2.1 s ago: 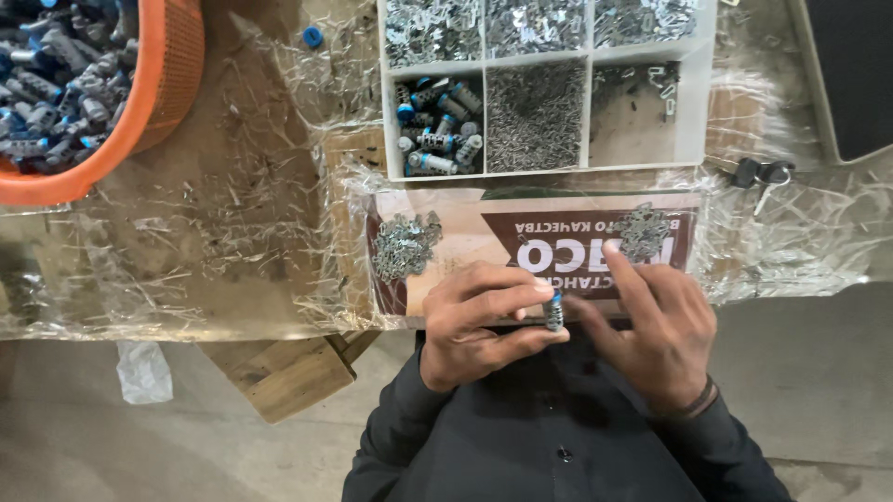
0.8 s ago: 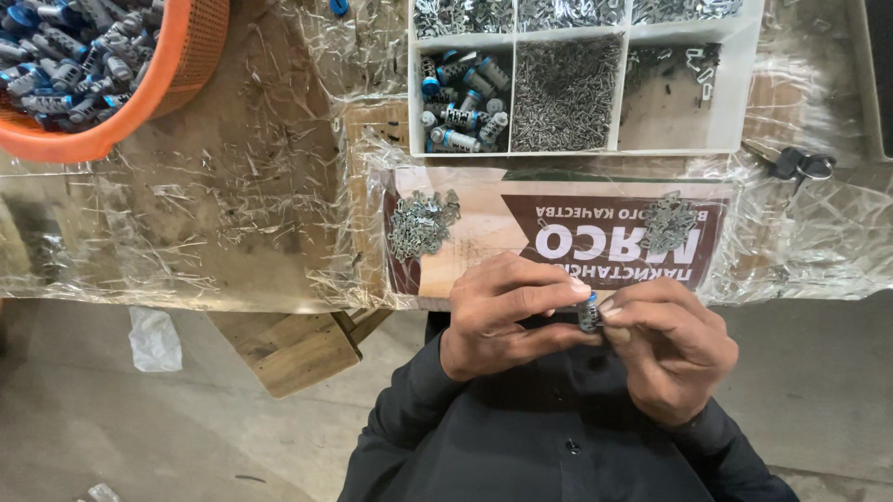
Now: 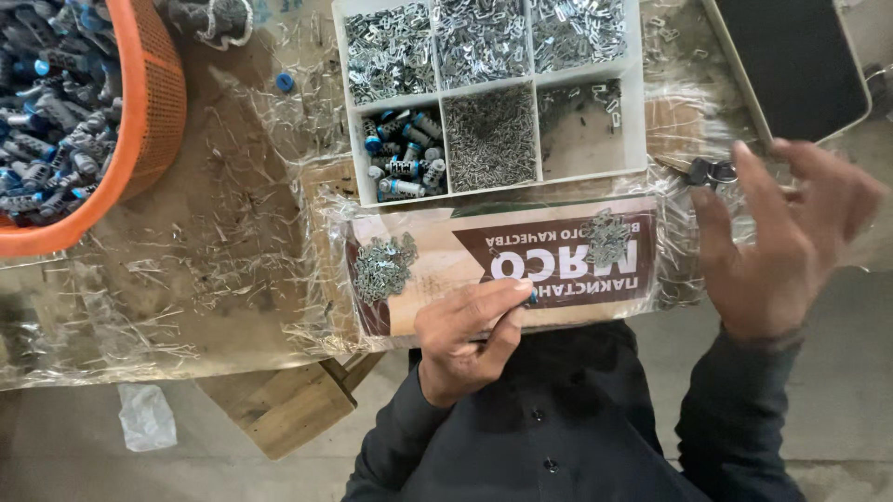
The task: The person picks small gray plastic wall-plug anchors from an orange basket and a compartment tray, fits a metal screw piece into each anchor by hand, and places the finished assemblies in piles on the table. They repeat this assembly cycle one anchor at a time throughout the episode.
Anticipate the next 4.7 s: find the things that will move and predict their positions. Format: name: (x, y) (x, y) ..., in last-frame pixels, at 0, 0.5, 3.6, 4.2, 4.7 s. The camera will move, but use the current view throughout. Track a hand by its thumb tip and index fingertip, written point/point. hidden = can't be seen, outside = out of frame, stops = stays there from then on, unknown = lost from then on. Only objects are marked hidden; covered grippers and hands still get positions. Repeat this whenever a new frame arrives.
gray slotted cylinder with blue cap: (530, 297) (550, 297) hidden hidden hidden
keys with black heads: (706, 172) (613, 284) hidden (745, 192) (726, 163)
left hand: (515, 309)/(522, 288) (541, 303)/(546, 283) outside/(759, 499) (400, 177)/(404, 153) (426, 213)/(438, 184)
right hand: (701, 192)/(738, 169) (618, 291)/(630, 264) unknown

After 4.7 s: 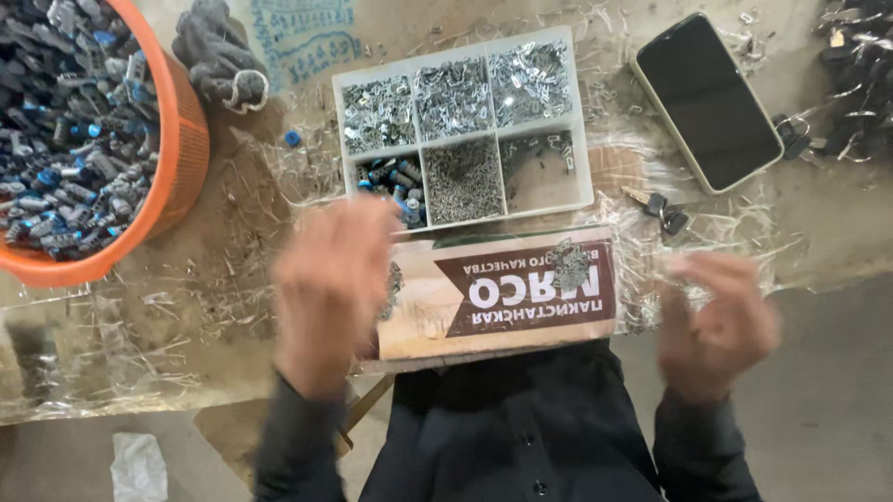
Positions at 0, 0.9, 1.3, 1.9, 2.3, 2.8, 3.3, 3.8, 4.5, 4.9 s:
gray slotted cylinder with blue cap: hidden (465, 210) (424, 162) (422, 148) (429, 153) (435, 159) (419, 151) (420, 157) (414, 158) (408, 156)
left hand: (396, 241)/(405, 216) (461, 226)/(449, 176) (430, 183)/(409, 140) (434, 171)/(406, 129) (435, 174)/(417, 131) (429, 183)/(415, 141) (431, 173)/(400, 135) (431, 173)/(400, 136) (426, 174)/(393, 136) (420, 171)/(387, 131)
right hand: (662, 280)/(672, 263) (486, 200)/(487, 175) (446, 151)/(447, 136) (454, 153)/(448, 143) (458, 156)/(452, 142) (459, 159)/(460, 141) (458, 141)/(458, 131) (451, 150)/(450, 143) (451, 155)/(454, 148) (449, 163)/(449, 146)

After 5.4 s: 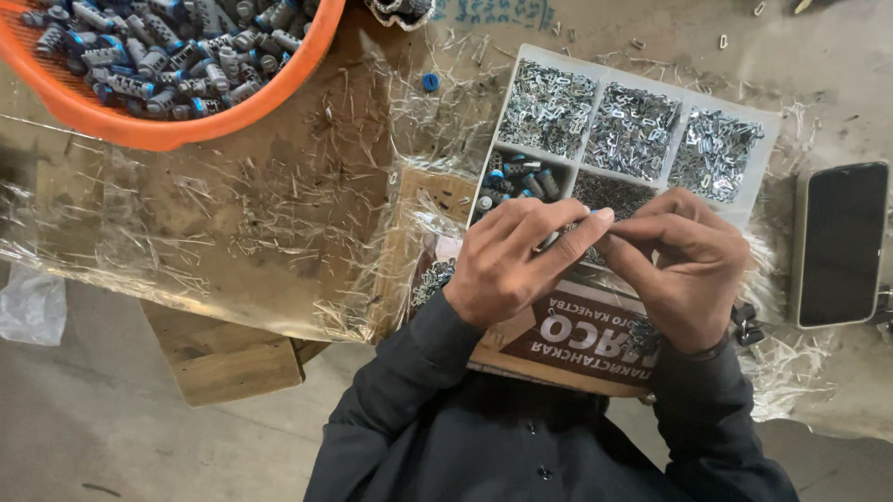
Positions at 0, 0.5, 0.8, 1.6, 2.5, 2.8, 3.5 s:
left hand: (569, 246)/(605, 209) (583, 243)/(598, 212) (574, 240)/(602, 210) (592, 249)/(585, 209) (584, 250)/(590, 207) (580, 254)/(593, 211) (585, 254)/(601, 229)
right hand: (606, 238)/(614, 227) (609, 251)/(615, 233) (604, 251)/(612, 232) (622, 203)/(629, 197) (608, 245)/(612, 230) (606, 252)/(608, 234) (609, 262)/(612, 243)

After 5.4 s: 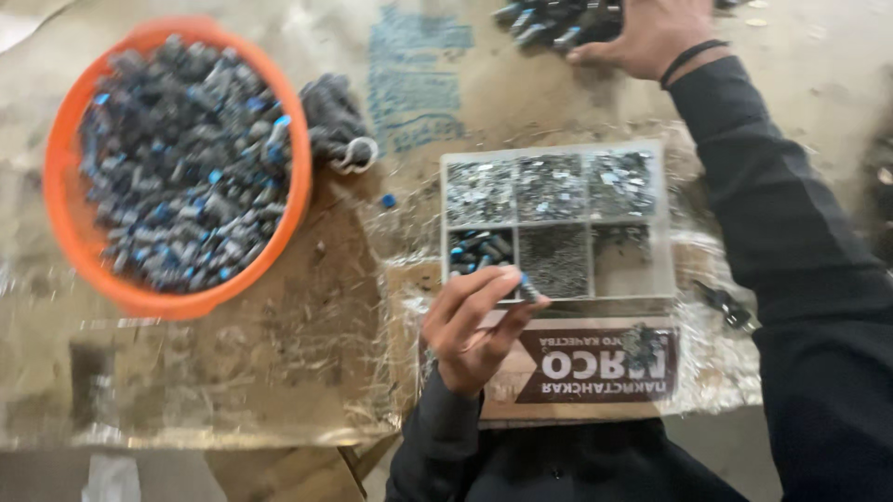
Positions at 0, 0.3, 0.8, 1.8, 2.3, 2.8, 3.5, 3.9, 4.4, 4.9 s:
gray slotted cylinder with blue cap: (526, 287) (517, 295) (514, 299) (393, 302) (397, 308) (400, 308) (409, 308) (410, 309) (415, 312) (423, 315)
bunch of small flat metal pieces: hidden hidden hidden hidden hidden hidden (571, 249) (549, 358) (550, 374) (553, 374)
left hand: (538, 303)/(518, 285) (533, 309)/(505, 285) (527, 309)/(493, 286) (427, 307)/(371, 297) (428, 315)/(373, 299) (429, 314)/(376, 299) (440, 316)/(387, 302) (441, 317)/(393, 303) (447, 320)/(400, 309) (453, 323)/(406, 311)

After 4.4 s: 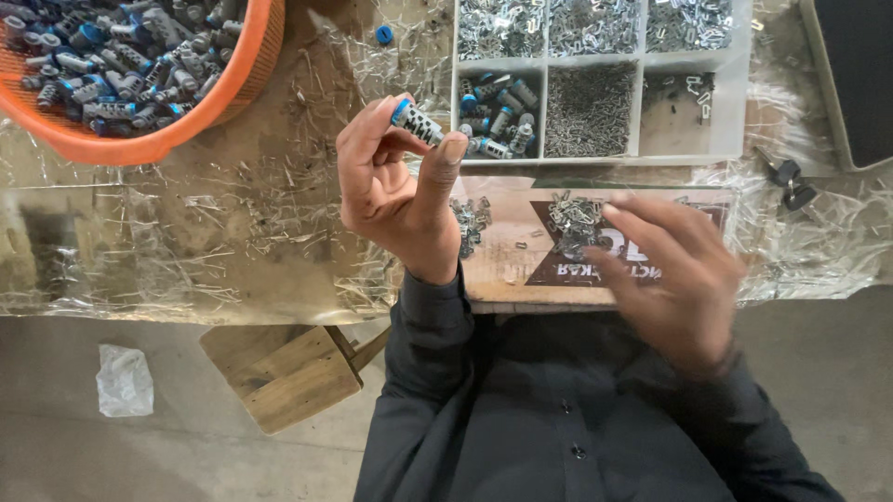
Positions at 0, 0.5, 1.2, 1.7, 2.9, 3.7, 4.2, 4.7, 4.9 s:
gray slotted cylinder with blue cap: (417, 123) (427, 128) (427, 135) (468, 131) (527, 298) (602, 342) (600, 333) stops
left hand: (457, 139)/(398, 115) (465, 143)/(406, 118) (463, 151)/(402, 123) (503, 148)/(444, 113) (556, 317)/(503, 274) (603, 366)/(596, 320) (600, 354)/(598, 313) (604, 353)/(602, 313) (603, 351)/(605, 310)
right hand: (583, 250)/(604, 205) (543, 252)/(546, 228) (591, 269)/(599, 249) (597, 252)/(608, 231) (575, 320)/(591, 277) (630, 317)/(641, 301) (633, 305)/(648, 308) (615, 320)/(628, 322) (623, 322)/(624, 321)

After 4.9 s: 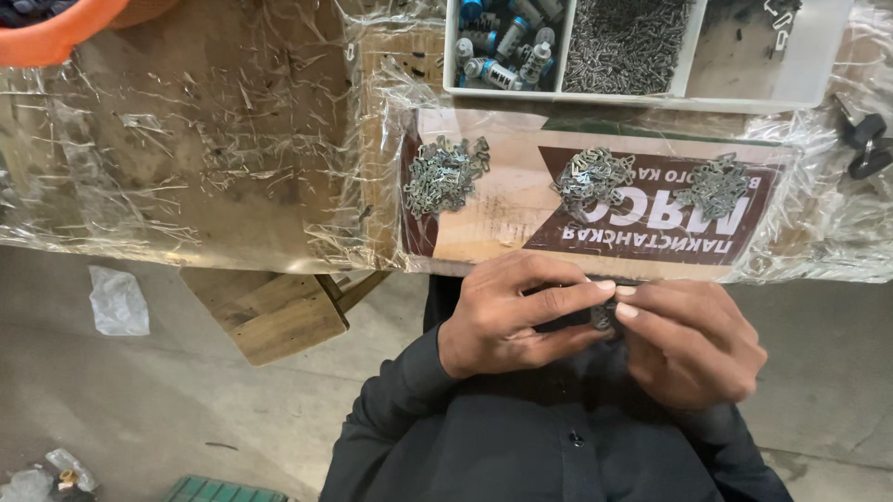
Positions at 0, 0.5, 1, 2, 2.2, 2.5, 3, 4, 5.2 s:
gray slotted cylinder with blue cap: (603, 314) (588, 307) (558, 290) (595, 305) (592, 303) (590, 302) (476, 258) (589, 257) (587, 275)
left hand: (596, 332)/(606, 289) (579, 322)/(584, 283) (567, 313)/(559, 268) (592, 328)/(594, 281) (589, 325)/(593, 281) (587, 323)/(593, 277) (496, 282)/(469, 237) (590, 281)/(582, 228) (588, 293)/(586, 247)
right hand: (623, 298)/(624, 300) (604, 293)/(608, 268) (583, 311)/(581, 296) (622, 312)/(635, 304) (607, 299)/(617, 294) (609, 290)/(619, 288) (515, 265)/(519, 216) (619, 251)/(634, 245) (632, 285)/(655, 253)

